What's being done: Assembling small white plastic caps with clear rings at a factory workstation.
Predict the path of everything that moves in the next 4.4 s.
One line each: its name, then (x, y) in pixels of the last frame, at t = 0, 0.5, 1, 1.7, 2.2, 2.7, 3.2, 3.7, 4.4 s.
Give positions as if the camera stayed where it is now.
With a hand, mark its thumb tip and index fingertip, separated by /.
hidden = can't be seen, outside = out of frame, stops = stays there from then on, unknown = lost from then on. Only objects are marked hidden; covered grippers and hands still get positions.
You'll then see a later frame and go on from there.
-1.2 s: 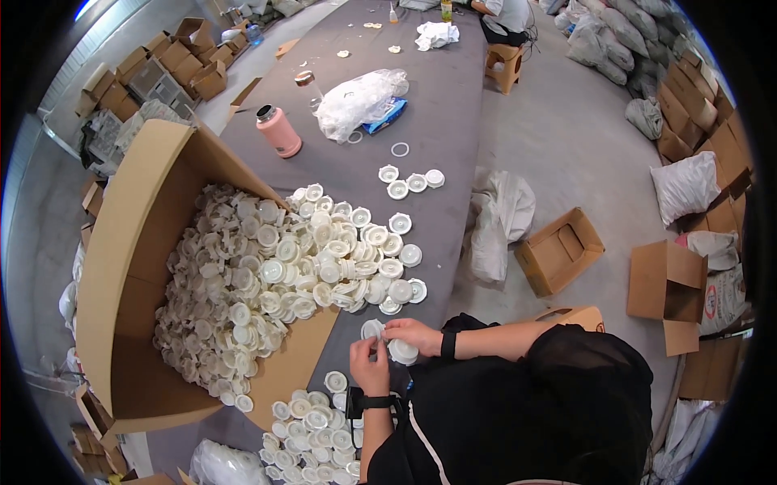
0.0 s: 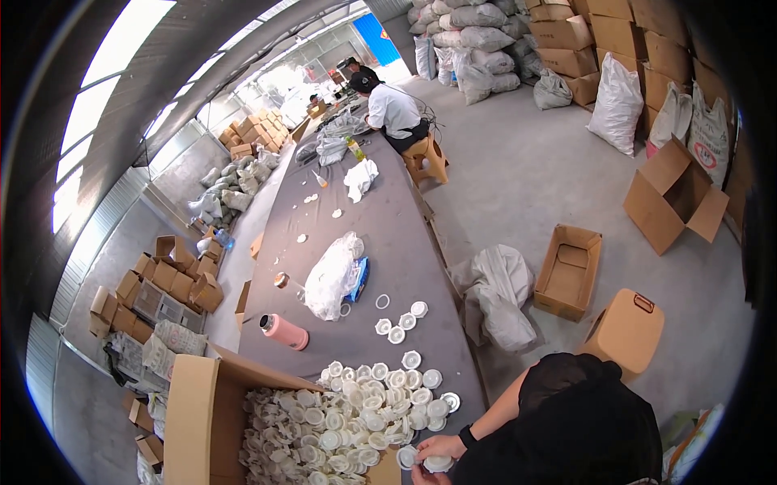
white plastic cap: (407, 456) (405, 457) (404, 463) (423, 482) outside outside (435, 483) (426, 481) hidden
small stack of white plastic caps: (438, 462) (435, 463) (436, 463) (448, 469) (450, 469) (452, 471) (450, 468) (456, 458) (457, 452)
left hand: (395, 456)/(396, 454) (399, 465)/(401, 460) (408, 476)/(409, 469) (436, 477)/(408, 473) outside/(418, 478) outside/(426, 475) outside/(435, 484) outside/(413, 484) outside
right hand: (415, 461)/(414, 460) (415, 459)/(412, 459) (411, 457)/(410, 466) (416, 472)/(418, 483) (424, 477)/(429, 484) (427, 480)/(436, 484) (423, 476)/(429, 484) (433, 455)/(438, 463) (438, 450)/(442, 456)

